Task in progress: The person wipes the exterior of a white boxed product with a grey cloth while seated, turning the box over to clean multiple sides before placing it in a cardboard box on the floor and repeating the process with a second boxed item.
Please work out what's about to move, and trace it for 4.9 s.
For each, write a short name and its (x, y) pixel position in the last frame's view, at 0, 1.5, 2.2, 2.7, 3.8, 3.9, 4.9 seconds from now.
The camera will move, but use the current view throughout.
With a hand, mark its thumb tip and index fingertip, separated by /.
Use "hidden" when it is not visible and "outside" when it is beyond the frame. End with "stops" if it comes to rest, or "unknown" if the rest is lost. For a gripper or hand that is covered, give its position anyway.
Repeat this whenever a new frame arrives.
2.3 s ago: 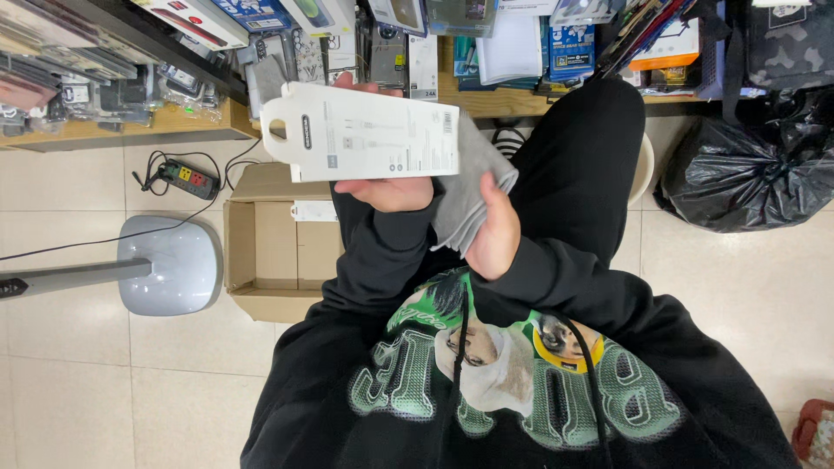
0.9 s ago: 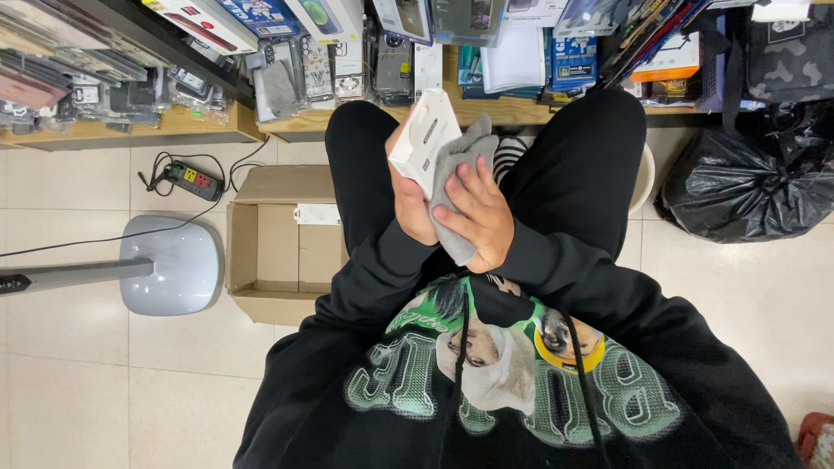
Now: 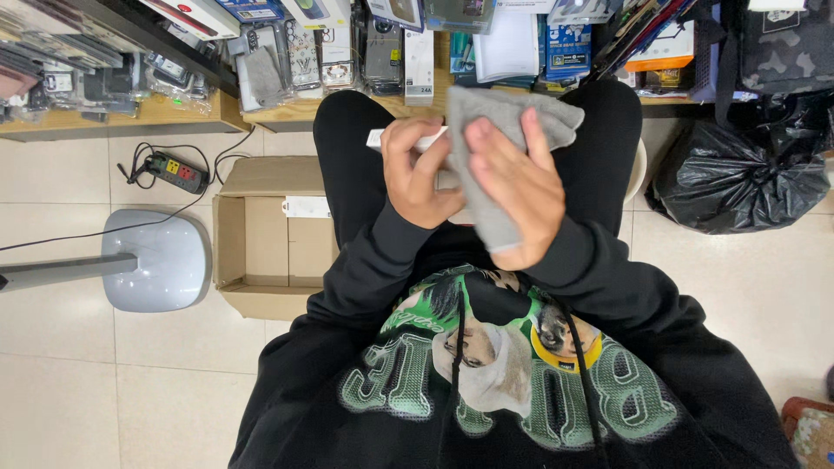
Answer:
white product box with hang tab: (414, 141) (419, 125) (400, 126) (439, 151) (444, 156) (442, 143) (457, 163)
grey cloth: (502, 150) (507, 147) (476, 153) (523, 141) (441, 185) (442, 190) (527, 172)
left hand: (480, 164)/(453, 129) (365, 106)/(398, 91) (348, 103)/(381, 83) (471, 180)/(422, 102) (395, 129)/(444, 102) (391, 126)/(442, 102) (491, 186)/(441, 131)
right hand: (504, 215)/(484, 167) (532, 167)/(530, 118) (491, 173)/(483, 135) (585, 106)/(557, 90) (426, 245)/(401, 188) (428, 251)/(402, 195) (556, 160)/(549, 139)

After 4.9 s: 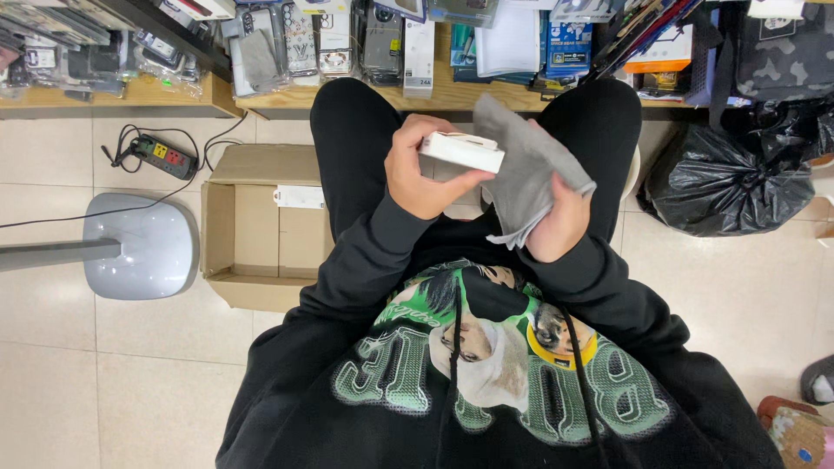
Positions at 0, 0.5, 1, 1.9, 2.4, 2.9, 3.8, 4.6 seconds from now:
white product box with hang tab: (459, 158) (464, 158) (467, 174) (472, 170) (454, 193) (437, 193) (449, 182) (450, 210)
grey cloth: (528, 169) (532, 184) (500, 185) (515, 162) (524, 123) (520, 126) (518, 130) (461, 163)
left hand: (493, 182)/(443, 124) (463, 155)/(467, 129) (480, 179)/(487, 137) (471, 173)/(483, 130) (464, 199)/(473, 131) (417, 192)/(455, 120) (466, 214)/(463, 127) (460, 255)/(484, 170)
right hand: (557, 158)/(550, 136) (543, 209)/(530, 160) (482, 189)/(482, 165) (543, 181)/(510, 125) (560, 98)/(505, 90) (557, 104)/(516, 89) (559, 103)/(545, 93) (467, 215)/(468, 194)

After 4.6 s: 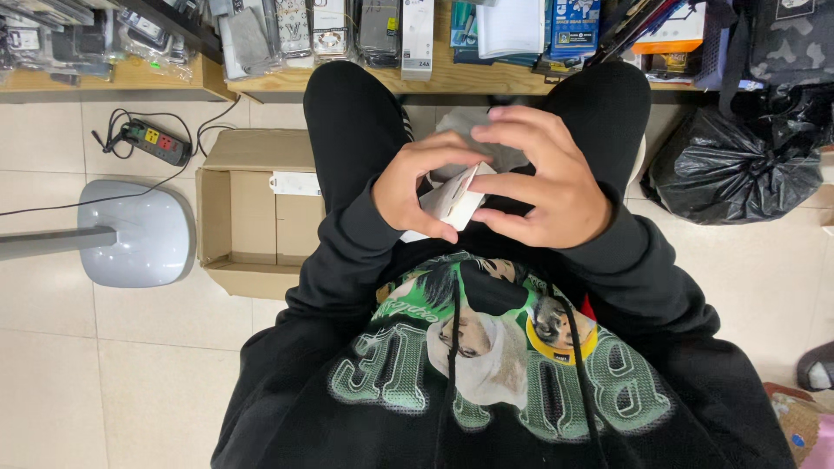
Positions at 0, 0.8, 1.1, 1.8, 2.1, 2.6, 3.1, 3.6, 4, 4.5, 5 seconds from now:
white product box with hang tab: (450, 203) (454, 218) (457, 216) (453, 214) (446, 211) (433, 205) (436, 208) (432, 158) (434, 171) (437, 187) (445, 186)
grey cloth: (472, 134) (472, 134) (472, 134) (472, 134) (472, 134) (486, 164) (498, 190) (502, 149) (441, 176) (466, 141) (478, 143)
left hand: (459, 249)/(485, 161) (465, 269)/(490, 184) (465, 263)/(490, 174) (438, 213)/(477, 145) (442, 219)/(466, 150) (424, 222)/(460, 152) (432, 224)/(470, 170) (448, 169)/(440, 127) (478, 199)/(451, 143) (472, 181)/(461, 148) (456, 184)/(462, 149)
right hand: (468, 208)/(468, 186) (469, 218)/(479, 211) (471, 210)/(500, 208) (464, 182)/(495, 132) (505, 184)/(512, 110) (514, 156)/(484, 155) (499, 181)/(497, 177) (500, 168)/(506, 186) (452, 219)/(421, 208) (470, 193)/(459, 179) (481, 171)/(469, 159)

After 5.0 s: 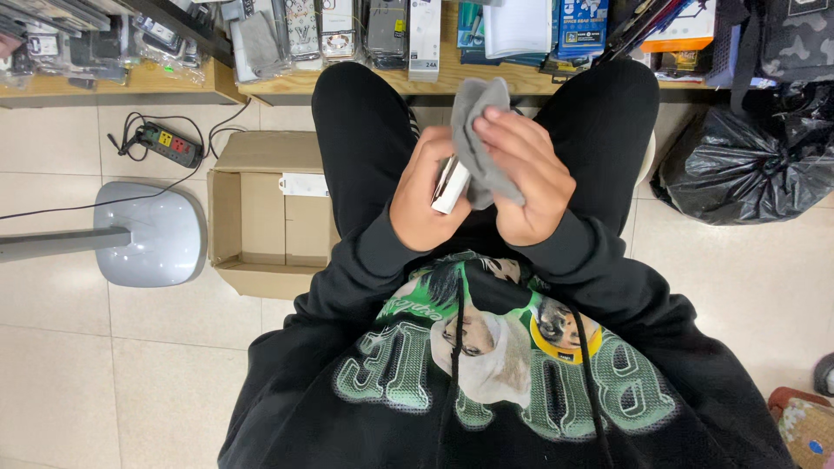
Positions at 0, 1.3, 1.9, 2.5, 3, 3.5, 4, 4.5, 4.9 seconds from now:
white product box with hang tab: (451, 185) (454, 183) (457, 192) (463, 187) (460, 182) (463, 190) (471, 184) (427, 202) (429, 202)
grey cloth: (481, 141) (431, 122) (431, 122) (431, 122) (431, 122) (431, 122) (431, 122) (479, 166) (507, 159)
left hand: (461, 183)/(467, 149) (478, 202)/(481, 146) (493, 211)/(482, 146) (500, 211)/(483, 142) (499, 212)/(473, 137) (501, 217)/(485, 144) (488, 211)/(489, 130) (411, 195)/(443, 135) (418, 197)/(460, 147)
right hand: (485, 170)/(474, 158) (464, 194)/(463, 182) (460, 218)/(458, 195) (448, 224)/(464, 200) (442, 228)/(453, 203) (451, 223)/(470, 195) (450, 222)/(469, 192) (502, 139)/(467, 151) (532, 160)/(503, 140)

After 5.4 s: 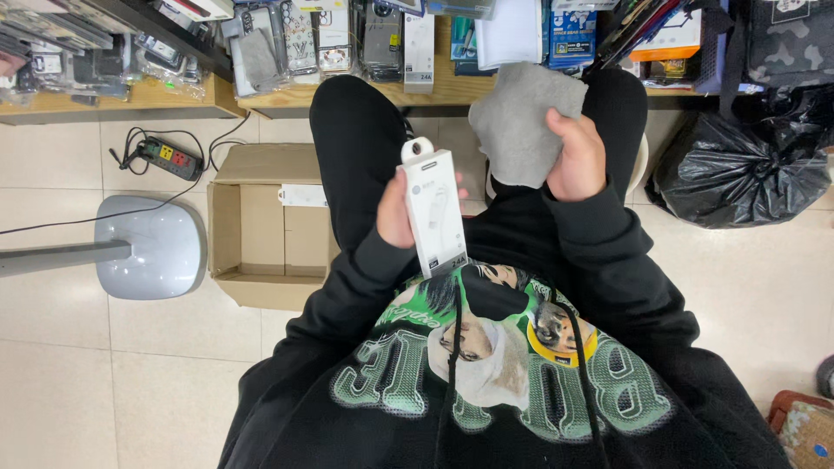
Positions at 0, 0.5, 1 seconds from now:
white product box with hang tab: (435, 212) (445, 207) (365, 85)
grey cloth: (524, 124) (449, 121) (424, 160)
left hand: (408, 167)/(440, 152) (416, 138)/(446, 105) (313, 72)/(374, 31)
right hand: (550, 106)/(546, 110) (437, 203)/(419, 138) (436, 228)/(412, 195)

